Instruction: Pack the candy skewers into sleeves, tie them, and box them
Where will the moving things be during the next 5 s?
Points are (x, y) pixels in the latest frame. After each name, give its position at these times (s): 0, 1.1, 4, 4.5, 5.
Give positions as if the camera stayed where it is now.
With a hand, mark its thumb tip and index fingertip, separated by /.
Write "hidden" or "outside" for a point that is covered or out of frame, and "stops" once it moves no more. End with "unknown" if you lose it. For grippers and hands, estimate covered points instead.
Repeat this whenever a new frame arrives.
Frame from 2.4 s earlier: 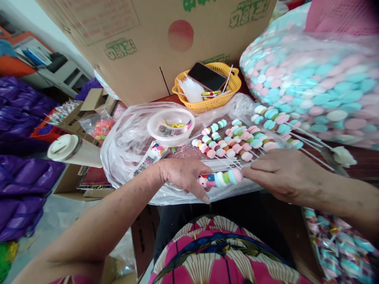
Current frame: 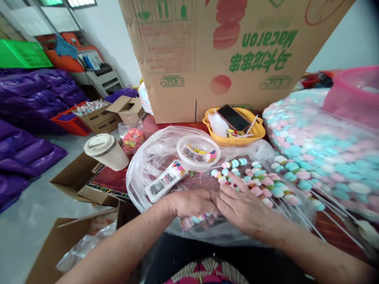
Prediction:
pastel candy skewer: (198, 219) (181, 183) hidden hidden hidden
clear printed candy sleeve: (198, 219) (182, 181) hidden hidden hidden
left hand: (223, 213)/(219, 219) (185, 181)/(186, 188) unknown
right hand: (225, 204)/(215, 204) (197, 135)/(200, 139) unknown

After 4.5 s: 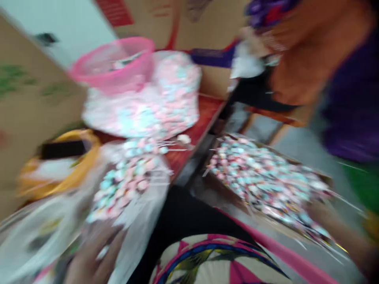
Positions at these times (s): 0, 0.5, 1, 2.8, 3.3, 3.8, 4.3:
clear printed candy sleeve: (50, 245) (50, 245) (50, 245) outside (109, 244) (101, 252) (111, 241)
clear printed candy sleeve: hidden hidden hidden outside (102, 252) (81, 265) (81, 265)

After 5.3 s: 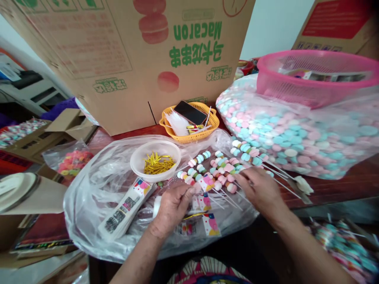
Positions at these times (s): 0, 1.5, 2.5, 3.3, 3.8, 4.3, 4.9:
pastel candy skewer: hidden (215, 154) (239, 185) (224, 189) (214, 192) (209, 198) (211, 199)
clear printed candy sleeve: (198, 189) (200, 185) (208, 186) (206, 194) (201, 198) (197, 202) (197, 203)
left hand: (194, 189)/(197, 196) (197, 188)/(199, 189) (199, 186)/(204, 187) (220, 211)/(211, 195) unknown
right hand: (231, 177)/(235, 184) (217, 173)/(223, 183) (273, 195)/(258, 189) unknown

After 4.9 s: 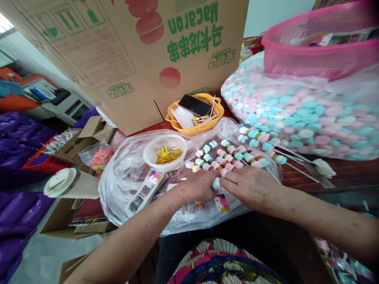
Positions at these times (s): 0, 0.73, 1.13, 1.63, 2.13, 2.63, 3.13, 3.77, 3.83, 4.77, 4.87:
pastel candy skewer: (216, 185) (212, 184) (213, 182) (211, 187) (195, 206) (200, 195) (191, 179) (165, 214) (167, 217) (144, 202) (147, 202)
clear printed candy sleeve: (203, 188) (203, 189) (208, 184) (206, 190) (200, 202) (203, 192) (191, 179) (165, 214) (167, 217) (144, 201) (146, 201)
left hand: (220, 195)/(222, 184) (206, 211)/(206, 197) (215, 192)/(208, 180) (217, 220)/(215, 204) (228, 216)/(228, 192) (210, 179)/(208, 191) (191, 174)/(194, 184) (180, 190)/(182, 196) (180, 194)/(182, 199) (144, 181)/(149, 187) (146, 179)/(152, 184)
right hand: (234, 183)/(225, 184) (243, 179)/(229, 180) (230, 182)/(226, 187) (233, 173)/(224, 178) (227, 186)/(221, 190) (229, 173)/(208, 163) (204, 177)/(203, 165) (185, 184)/(175, 181) (183, 191)/(172, 190) unknown

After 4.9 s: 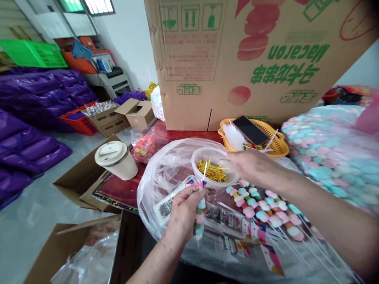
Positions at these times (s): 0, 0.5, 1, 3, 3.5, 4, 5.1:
pastel candy skewer: (200, 215) (234, 245) outside hidden hidden hidden hidden
clear printed candy sleeve: (200, 213) (234, 245) outside hidden hidden hidden hidden
clear printed candy sleeve: (234, 222) (234, 222) (234, 222) (272, 235) (246, 229) (253, 224) (218, 208)
gold twist tie: (225, 167) (243, 208) (271, 257) hidden hidden hidden hidden
left hand: (206, 188)/(205, 195) (245, 219)/(244, 231) (273, 263)/(261, 243) (266, 239)/(265, 228) (252, 243)/(250, 226) (259, 238)/(256, 231) (218, 218)/(224, 214)
right hand: (222, 166)/(226, 173) (239, 216)/(252, 232) (270, 270)/outside unknown

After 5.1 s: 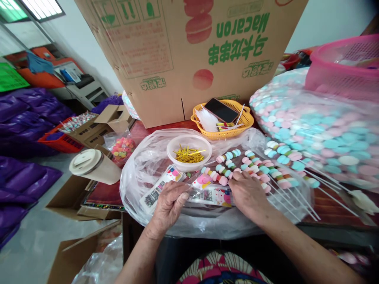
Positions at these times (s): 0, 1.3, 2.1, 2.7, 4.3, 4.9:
clear printed candy sleeve: (191, 188) (231, 206) (224, 196) (228, 203) hidden (229, 205)
pastel candy skewer: (217, 177) (235, 204) (229, 197) (228, 204) (226, 200) (229, 204)
left hand: (188, 195)/(195, 191) (257, 228)/(242, 212) (231, 200)/(215, 188) (247, 226)/(230, 204) unknown
right hand: (236, 182)/(232, 186) (261, 204)/(255, 210) (267, 204)/(267, 213) (273, 210)/(262, 215) (263, 200)/(257, 205) (266, 205)/(258, 211)

